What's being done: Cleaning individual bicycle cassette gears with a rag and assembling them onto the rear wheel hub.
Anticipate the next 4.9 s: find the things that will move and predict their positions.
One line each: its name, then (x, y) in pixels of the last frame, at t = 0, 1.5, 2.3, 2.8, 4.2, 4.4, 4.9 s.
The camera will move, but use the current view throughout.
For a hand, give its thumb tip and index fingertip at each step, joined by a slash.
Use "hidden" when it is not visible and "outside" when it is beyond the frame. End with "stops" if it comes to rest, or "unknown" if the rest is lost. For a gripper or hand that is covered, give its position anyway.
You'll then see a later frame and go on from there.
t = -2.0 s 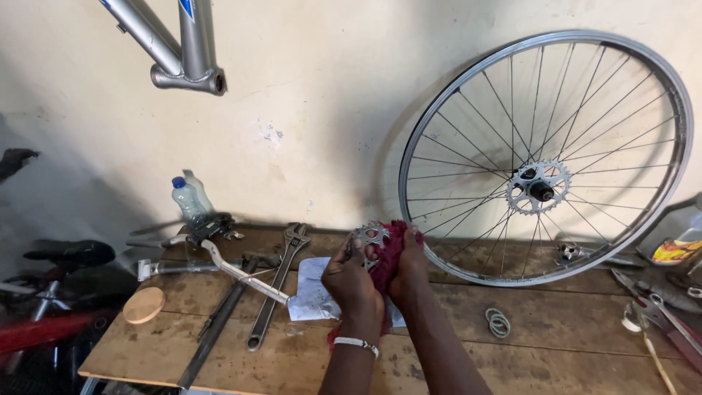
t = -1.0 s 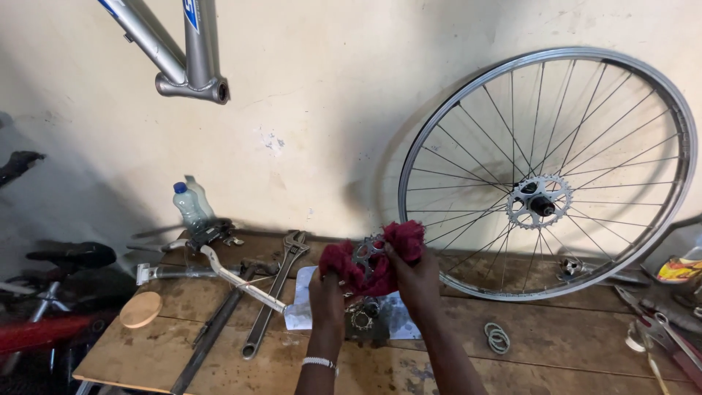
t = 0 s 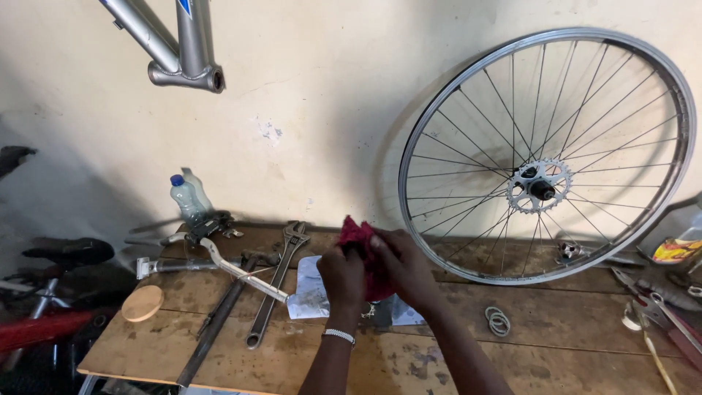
dark red rag: (364, 255) (356, 246) (378, 236) (383, 251) (378, 270) (385, 261) (392, 260)
large silver cassette sprocket: hidden (345, 232) (351, 224) (375, 233) (351, 235) (363, 233) (363, 230)
left hand: (351, 250)/(354, 252) (337, 242)/(324, 231) (356, 242)/(348, 244) (385, 267)/(368, 246) (359, 227)/(358, 228) (369, 230)/(376, 235) (368, 222)/(374, 226)
right hand: (370, 237)/(369, 232) (379, 222)/(361, 219) (425, 198)/(382, 203) (400, 233)/(400, 239) (381, 225)/(377, 236) (395, 212)/(392, 235) (394, 225)/(394, 237)

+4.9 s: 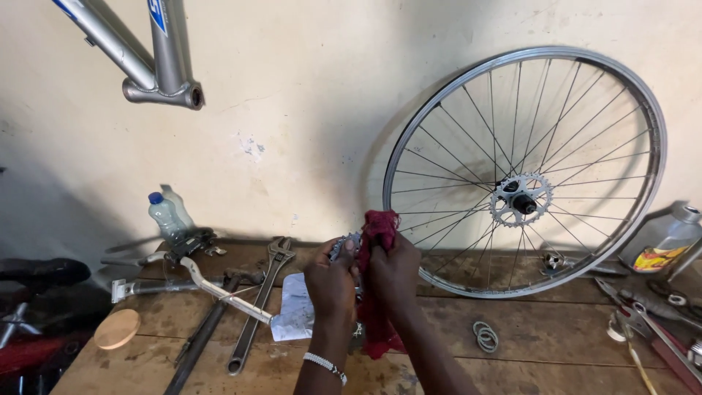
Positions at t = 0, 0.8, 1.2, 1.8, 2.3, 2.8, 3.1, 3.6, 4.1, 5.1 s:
dark red rag: (376, 280) (387, 278) (381, 265) (390, 289) (390, 272) (393, 304) (403, 308) (366, 292) (372, 296) (380, 273)
large silver cassette sprocket: (347, 250) (359, 252) (354, 235) (381, 246) (360, 266) (376, 276) (388, 281) (366, 288) (346, 294) (331, 260)
left hand: (351, 241)/(358, 246) (357, 239)/(354, 236) (338, 221)/(349, 215) (383, 294)/(378, 288) (339, 255)/(347, 243) (384, 270)/(374, 260) (389, 271)/(370, 305) (327, 254)/(344, 240) (353, 261)/(354, 259) (323, 248)/(324, 237)
right hand: (378, 244)/(379, 257) (390, 229)/(389, 246) (374, 236)/(365, 234) (409, 222)/(409, 249) (379, 253)/(378, 253) (404, 246)/(398, 272) (416, 241)/(413, 274) (360, 311)/(351, 299) (386, 300)/(379, 273) (377, 234)/(392, 254)

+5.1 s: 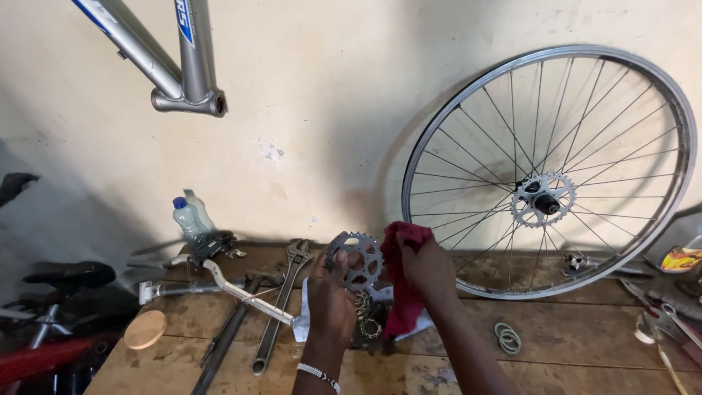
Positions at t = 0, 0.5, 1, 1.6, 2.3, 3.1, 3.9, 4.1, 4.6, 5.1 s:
dark red rag: (403, 274) (389, 293) (381, 290) (384, 288) (387, 282) (378, 315) (566, 360) (575, 355) (594, 329) (594, 329)
large silver cassette sprocket: (355, 261) (368, 270) (357, 257) (346, 251) (362, 257) (378, 258) (489, 243) (531, 244) (572, 244) (568, 221)
left hand: (348, 250)/(347, 239) (369, 248)/(372, 241) (358, 251)/(358, 240) (348, 247)/(343, 234) (353, 242)/(362, 236) (366, 228)/(381, 223) (473, 242)/(485, 240) (517, 236)/(524, 240) (544, 260)/(561, 227) (553, 214)/(544, 204)
right hand: (399, 236)/(413, 255) (386, 239)/(382, 240) (399, 223)/(378, 243) (425, 220)/(404, 240) (383, 206)/(380, 222) (401, 218)/(381, 236) (558, 278)/(561, 302) (566, 275)/(563, 284) (588, 239)/(579, 246) (597, 213)/(590, 209)

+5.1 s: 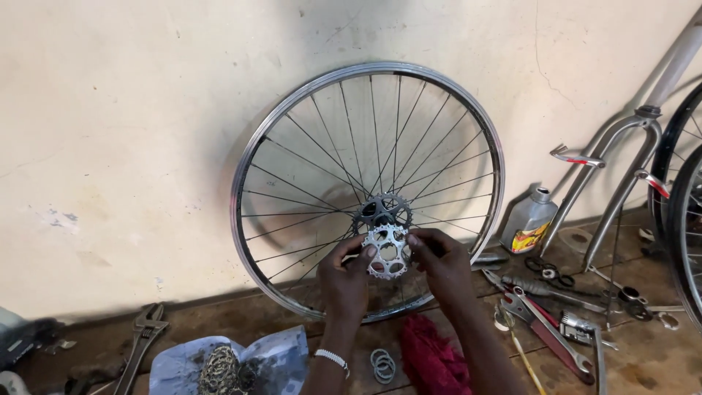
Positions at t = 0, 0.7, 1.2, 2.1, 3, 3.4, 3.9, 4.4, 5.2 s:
large silver cassette sprocket: (387, 251) (386, 225) (386, 228) (395, 227) (396, 229) (387, 225) stops
left hand: (371, 247)/(365, 235) (370, 227)/(364, 219) (371, 229)/(363, 224) (383, 236)/(373, 232) (381, 218)/(383, 202) (372, 228)/(369, 216) (369, 225)/(365, 215) (371, 228)/(366, 221) (370, 227)/(338, 219)
right hand: (409, 239)/(407, 233) (409, 209)/(407, 203) (408, 208)/(405, 202) (421, 221)/(416, 211) (416, 223)/(418, 206) (413, 232)/(413, 224) (408, 235)/(405, 235) (412, 234)/(409, 229) (408, 221)/(417, 220)

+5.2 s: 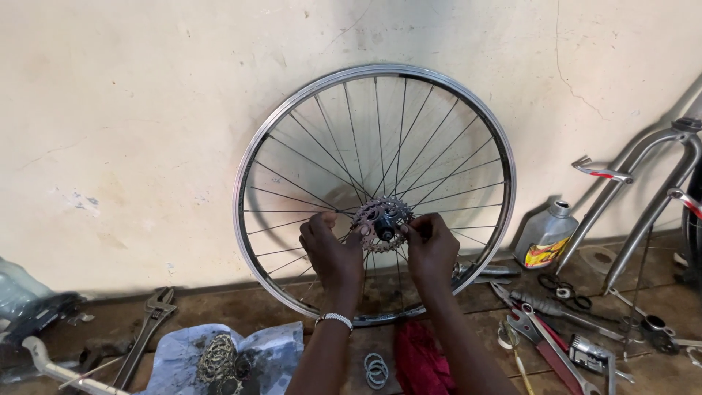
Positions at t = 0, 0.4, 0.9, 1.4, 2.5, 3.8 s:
dark red rag: (421, 358) (421, 358) (421, 358) (421, 358) (421, 358) outside
smaller silver cassette sprocket: hidden hidden hidden (194, 358) (161, 345) (384, 369)
left hand: (364, 227)/(333, 217) (332, 252)/(325, 258) (248, 341)/(254, 346) (183, 367)/(189, 352) (159, 340)/(158, 339) (376, 356)/(373, 347)
right hand: (404, 224)/(413, 224) (415, 254)/(406, 271) (264, 346)/(269, 357) (195, 386)/(220, 348) (206, 373)/(214, 366) (463, 381)/(469, 378)

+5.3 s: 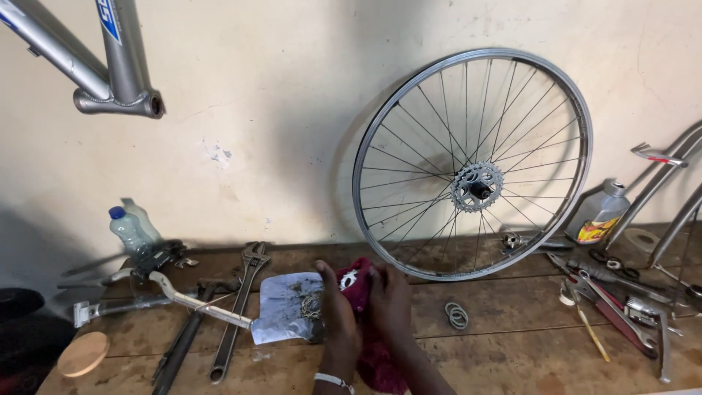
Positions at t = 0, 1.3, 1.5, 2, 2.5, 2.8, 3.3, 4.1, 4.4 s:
dark red rag: (367, 318) (383, 342) stops
smaller silver cassette sprocket: (350, 280) (383, 327) (383, 327) (383, 327) hidden hidden hidden hidden hidden
thin spacer ring: (453, 309) (453, 309) (452, 311) (465, 257) (466, 241) (484, 218) (488, 193) stops
left hand: (329, 266)/(357, 271) (429, 317)/(436, 309) (444, 316)/(450, 316) (461, 253)/(461, 247) (464, 231)/(472, 226) (477, 209)/(480, 203) (483, 189)/(486, 183) (481, 184)/(481, 179) (477, 184)/(473, 182)
right hand: (370, 273)/(368, 276) (452, 328)/(466, 315) (459, 323)/(464, 311) (466, 265)/(468, 256) (481, 237)/(482, 231) (501, 216)/(502, 214) (508, 186)/(506, 181) (508, 185)/(512, 178) (505, 184)/(514, 182)

